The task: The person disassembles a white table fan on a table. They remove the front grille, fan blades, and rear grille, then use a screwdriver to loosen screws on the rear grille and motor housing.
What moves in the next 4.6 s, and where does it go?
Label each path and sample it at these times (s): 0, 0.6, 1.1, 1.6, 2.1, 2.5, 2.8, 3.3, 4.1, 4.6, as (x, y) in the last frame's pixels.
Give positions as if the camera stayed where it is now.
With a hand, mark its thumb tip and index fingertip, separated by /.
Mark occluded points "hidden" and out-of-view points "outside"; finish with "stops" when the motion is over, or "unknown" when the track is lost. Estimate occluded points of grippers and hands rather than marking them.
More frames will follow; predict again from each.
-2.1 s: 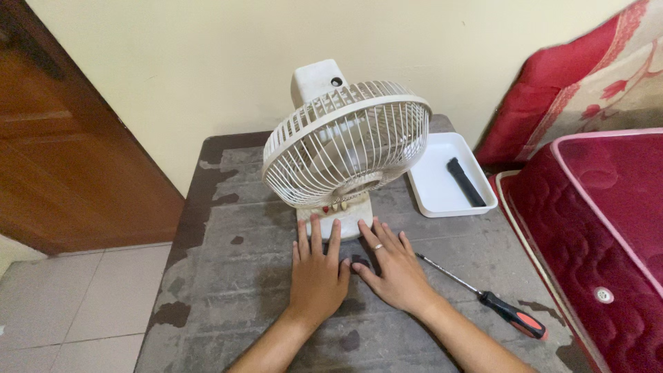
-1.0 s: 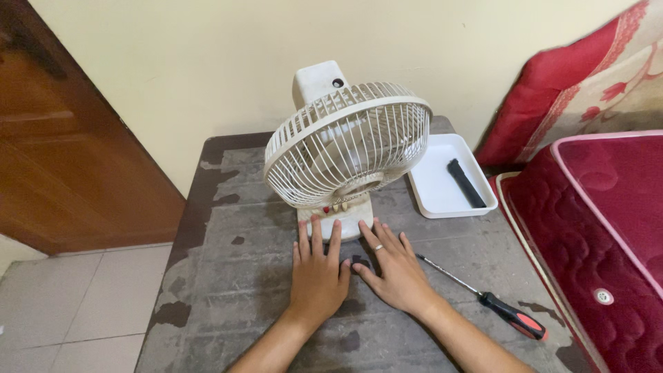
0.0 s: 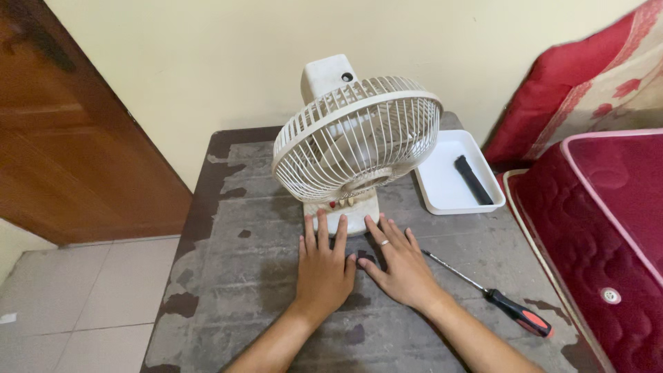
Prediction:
white table fan: (349, 150) (349, 150) (349, 150) (342, 146) (345, 166) (343, 156) (343, 158) (337, 158) (340, 152) (339, 152)
white wire front grille: (362, 154) (362, 154) (362, 154) (353, 144) (361, 142) (359, 123) (360, 122) (355, 118) (356, 111) (359, 110)
left hand: (353, 257)/(340, 217) (347, 250)/(327, 217) (294, 211)/(274, 190) (258, 168)/(275, 144) (254, 157)/(278, 130) (252, 145)/(273, 127) (255, 139)/(273, 126) (258, 158)/(289, 135) (275, 175)/(294, 140) (290, 184)/(275, 141)
right hand: (362, 263)/(370, 217) (363, 255)/(372, 213) (388, 211)/(403, 190) (382, 157)/(432, 96) (411, 142)/(432, 120) (406, 117)/(428, 90) (373, 124)/(437, 59) (303, 206)/(302, 132) (313, 204)/(330, 162) (316, 191)/(349, 138)

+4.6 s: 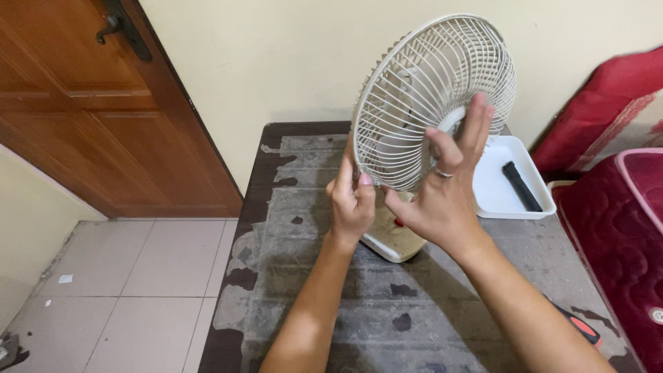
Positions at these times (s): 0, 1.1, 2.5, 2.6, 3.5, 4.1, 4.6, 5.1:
white table fan: (406, 147) (395, 144) (379, 147) (392, 156) stops
white wire front grille: (437, 108) (425, 101) (429, 158) (440, 165) (557, 224) (547, 161) (468, 129) (321, 157)
translucent fan blades: hidden hidden (378, 116) (396, 126) stops
left hand: (364, 171)/(351, 132) (359, 175)/(339, 140) (337, 189)/(313, 157) (338, 208)/(319, 174) (502, 230)/(472, 189) (483, 160)/(461, 136) (448, 242)/(447, 219) (324, 179)/(306, 177)
right hand: (385, 180)/(434, 131) (428, 181)/(423, 126) (439, 221)/(461, 157) (448, 228)/(471, 161) (532, 283)/(539, 213) (502, 222)/(534, 161) (446, 171)/(463, 126) (377, 177)/(376, 153)

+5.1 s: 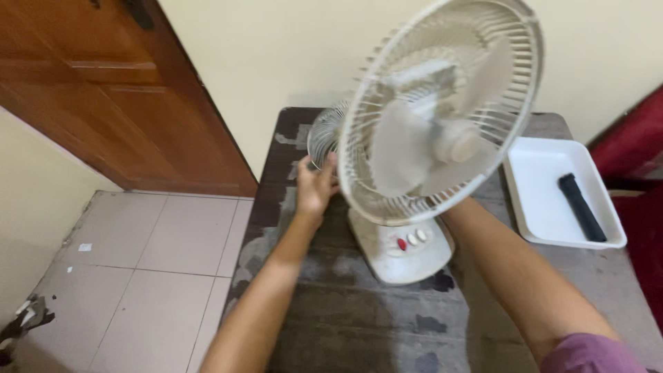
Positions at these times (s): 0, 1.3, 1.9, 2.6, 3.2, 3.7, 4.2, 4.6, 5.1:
white table fan: (414, 155) (385, 138) (397, 133) (379, 140) (375, 136) (373, 152) (383, 154) (384, 142) (395, 138)
white wire front grille: (327, 137) (268, 126) stops
translucent fan blades: (454, 141) (410, 92) (411, 95) (412, 97) (419, 110) (412, 124) (413, 131) (410, 144) (416, 129)
left hand: (331, 159)/(313, 154) (371, 192)/(357, 165) (350, 171)/(353, 157) (331, 111)/(311, 87) (346, 113)/(319, 86) (376, 121)/(316, 46) (381, 105)/(324, 52) (383, 114)/(324, 61) (379, 105)/(387, 78)
right hand: (390, 162)/(392, 135) (379, 202)/(382, 170) (437, 183)/(445, 187) (393, 114)/(432, 75) (395, 123)/(430, 81) (390, 156)/(426, 99) (389, 146)/(416, 99) (382, 149)/(417, 116) (394, 143)/(430, 106)

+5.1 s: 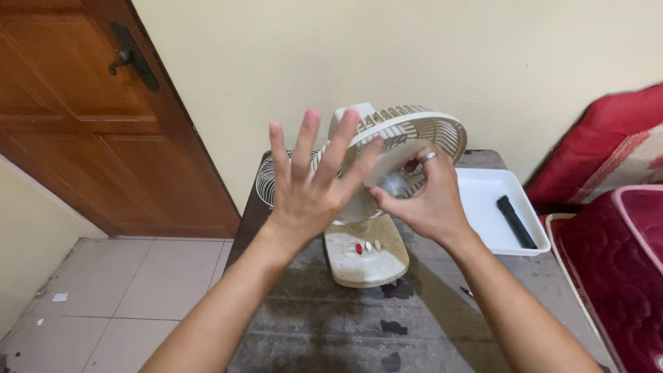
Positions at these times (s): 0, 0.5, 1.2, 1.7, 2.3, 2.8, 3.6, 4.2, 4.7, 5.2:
translucent fan blades: (392, 179) (386, 182) (386, 204) (375, 209) (397, 195) (390, 195) (393, 199) (400, 200) (408, 201) (404, 203)
left hand: (359, 163)/(364, 143) (345, 176)/(358, 138) (369, 186)/(362, 153) (369, 189)/(359, 167) (372, 188)/(365, 160) (373, 189)/(363, 165) (375, 191)/(362, 167) (352, 189)/(334, 162) (359, 190)/(340, 170) (362, 184)/(337, 170)
right hand: (374, 192)/(400, 162) (373, 192)/(393, 161) (369, 211)/(394, 192) (378, 213)/(387, 199) (385, 207)/(404, 185) (385, 214)/(407, 197) (378, 223)/(423, 179) (370, 202)/(406, 192) (370, 197)/(407, 195) (375, 202)/(406, 203)

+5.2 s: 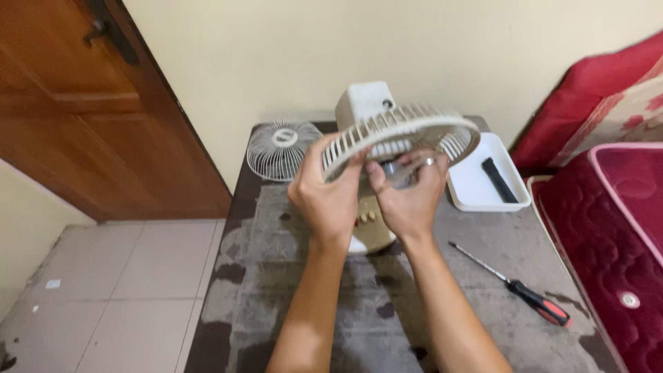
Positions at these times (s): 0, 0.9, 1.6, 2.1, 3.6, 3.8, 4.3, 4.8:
white table fan: (378, 155) (382, 161) (377, 156) (391, 157) (379, 154) (385, 147) (404, 130) (381, 143)
translucent fan blades: (398, 171) (392, 185) (403, 182) (413, 191) (455, 187) (438, 180) (482, 210) (487, 227)
left hand: (360, 148)/(335, 133) (357, 151)/(336, 141) (380, 151)/(350, 112) (390, 159)/(353, 104) (353, 125)/(364, 118) (374, 135)/(389, 124) (417, 149)/(424, 117) (389, 215)/(372, 174)
right hand: (371, 167)/(402, 167) (372, 180)/(399, 173) (375, 176)/(401, 167) (383, 173)/(411, 171) (406, 174)/(427, 171) (402, 165)/(424, 162) (421, 194)/(439, 169) (447, 200)/(441, 187)

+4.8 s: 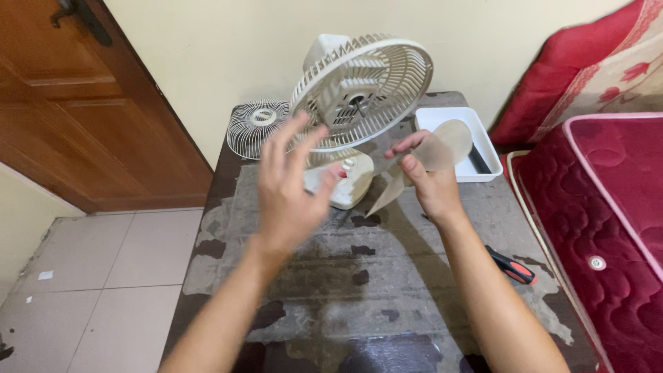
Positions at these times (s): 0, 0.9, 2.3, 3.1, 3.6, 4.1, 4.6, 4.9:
white table fan: (350, 114) (350, 114) (358, 138) (373, 138) (373, 146) (377, 141) (383, 151) (363, 165)
translucent fan blades: (416, 164) (236, 122) (313, 116) (313, 116) (313, 116) (313, 116) hidden hidden
black and red screwdriver: (501, 262) (501, 262) (501, 262) (501, 262) (477, 243) (409, 214) (424, 221) (445, 208)
left hand: (343, 169)/(324, 128) (231, 145)/(231, 140) (313, 177)/(315, 166) (339, 204)/(318, 148) (346, 187)/(346, 171) (344, 186)/(332, 155) (350, 201)/(348, 174) (323, 207)/(321, 181)
right hand: (402, 157)/(400, 148) (297, 177)/(298, 163) (329, 204)/(344, 170) (420, 216)/(426, 195) (474, 245)/(480, 241) (385, 218)/(393, 195) (393, 222)/(415, 211) (420, 210)/(466, 184)

